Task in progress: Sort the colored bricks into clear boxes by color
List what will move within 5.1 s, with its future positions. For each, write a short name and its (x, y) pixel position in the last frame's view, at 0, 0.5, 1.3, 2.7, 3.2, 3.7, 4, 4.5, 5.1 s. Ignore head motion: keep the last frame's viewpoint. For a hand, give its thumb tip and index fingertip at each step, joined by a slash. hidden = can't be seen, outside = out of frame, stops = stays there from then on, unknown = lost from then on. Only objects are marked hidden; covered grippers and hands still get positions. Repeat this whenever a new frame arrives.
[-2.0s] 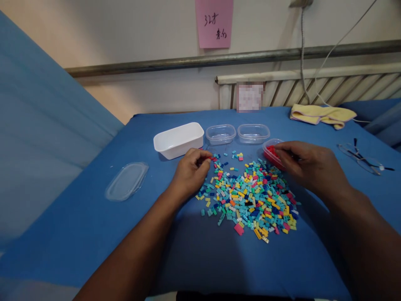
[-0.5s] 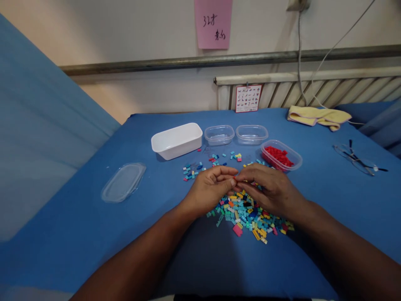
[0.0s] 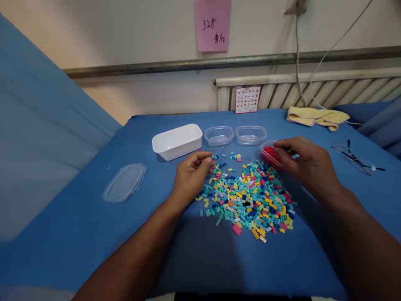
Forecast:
pile of mixed colored bricks: (248, 197) (248, 197) (248, 197) (248, 197) (248, 197) (248, 197) (248, 196) (254, 198) (258, 197)
left hand: (213, 159)/(213, 155) (208, 156)/(208, 152) (213, 161)/(216, 160) (204, 159)/(205, 150) (195, 146)/(203, 148) (192, 146)/(209, 147) (198, 151)/(218, 148) (241, 189)/(242, 171) (242, 197)/(245, 179)
right hand: (277, 150)/(272, 147) (268, 160)/(275, 140) (257, 166)/(254, 159) (280, 150)/(278, 146) (283, 152)/(279, 150) (270, 160)/(277, 144) (270, 161)/(278, 144) (269, 159)/(276, 145) (269, 158)/(274, 145)

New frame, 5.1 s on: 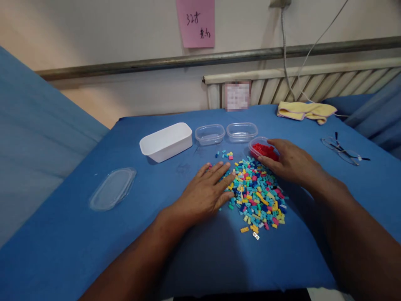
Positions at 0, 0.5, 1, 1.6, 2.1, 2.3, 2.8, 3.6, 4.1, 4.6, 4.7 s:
clear plastic box of red bricks: (264, 150) (264, 151) (263, 150) (266, 149) (283, 141) (289, 143) (289, 143) (289, 143) (282, 142) (300, 134) (300, 133)
pile of mixed colored bricks: (252, 195) (240, 185) (241, 185) (242, 187) (239, 186) (238, 187) (229, 188) (232, 188) (230, 183) stops
left hand: (234, 197)/(237, 178) (256, 219)/(264, 206) (250, 223)/(254, 192) (240, 200)/(236, 173) (221, 177)/(218, 159) (218, 178)/(216, 161) (216, 176)/(212, 159) (239, 200)/(232, 172) (248, 223)/(250, 191) (258, 247)/(267, 220) (268, 258)/(278, 238)
right hand: (260, 156)/(265, 142) (259, 156)/(265, 142) (258, 156)/(265, 142) (261, 154)/(269, 138) (275, 145)/(286, 133) (262, 157)/(263, 135) (217, 195)/(214, 165) (230, 176)/(227, 158) (275, 146)/(288, 131) (292, 135)/(302, 127) (286, 141)/(290, 144)

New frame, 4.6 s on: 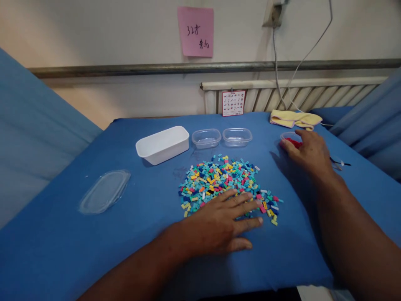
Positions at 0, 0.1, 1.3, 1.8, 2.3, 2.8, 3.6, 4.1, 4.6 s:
left hand: (253, 249)/(261, 223) (262, 259)/(272, 239) (235, 204)/(236, 182) (215, 183)/(214, 167) (231, 213)/(238, 199) (195, 162)/(199, 161) (181, 155)/(185, 163) (183, 156)/(185, 164) (184, 156)/(185, 168)
right hand: (284, 141)/(292, 134) (279, 146)/(283, 150) (255, 161)/(249, 159) (244, 178)/(240, 178) (245, 179)/(240, 182) (244, 178)/(241, 182) (252, 159)/(249, 159) (249, 163)/(249, 165) (249, 146)/(248, 143)

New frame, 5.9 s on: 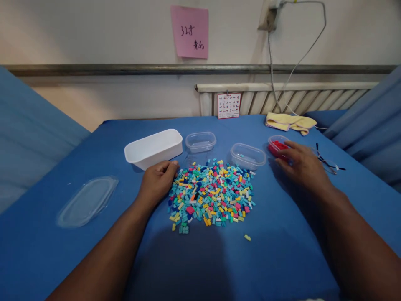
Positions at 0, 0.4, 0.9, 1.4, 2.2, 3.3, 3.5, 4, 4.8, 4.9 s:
clear plastic box of red bricks: (279, 146) (283, 140) (289, 145) stops
right hand: (277, 159)/(276, 152) (281, 149)/(274, 147) (254, 172)/(249, 164) (251, 163)/(244, 160) (243, 172)/(234, 171) (263, 153)/(258, 146) (261, 155)/(257, 151) (248, 173)/(237, 170) (248, 180)/(244, 182) (248, 181)/(244, 183)

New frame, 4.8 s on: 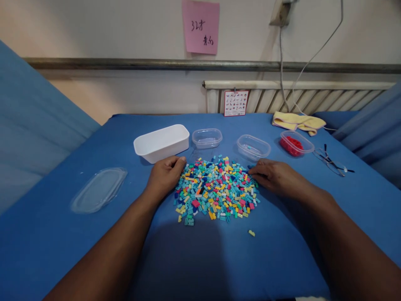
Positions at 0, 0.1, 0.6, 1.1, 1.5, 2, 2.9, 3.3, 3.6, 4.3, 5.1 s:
right hand: (252, 177)/(248, 179) (252, 178)/(248, 180) (262, 161)/(258, 158) (271, 148)/(266, 145) (257, 173)/(250, 176) (256, 178)/(252, 180) (267, 151)/(266, 149) (255, 169)/(248, 168) (258, 169)/(248, 168) (255, 168)/(248, 168) (257, 168)/(249, 164)

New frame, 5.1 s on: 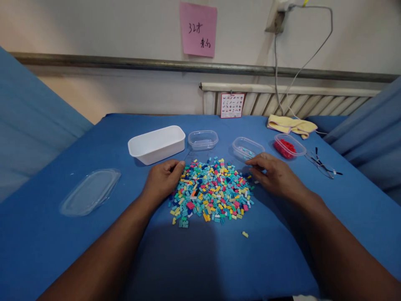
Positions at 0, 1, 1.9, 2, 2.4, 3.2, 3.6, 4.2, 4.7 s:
right hand: (252, 171)/(245, 167) (256, 188)/(251, 188) (259, 187)/(255, 187) (257, 189)/(253, 188) (255, 176)/(253, 176) (259, 168)/(253, 166) (250, 189)/(245, 189) (255, 189)/(243, 189) (252, 183)/(243, 180)

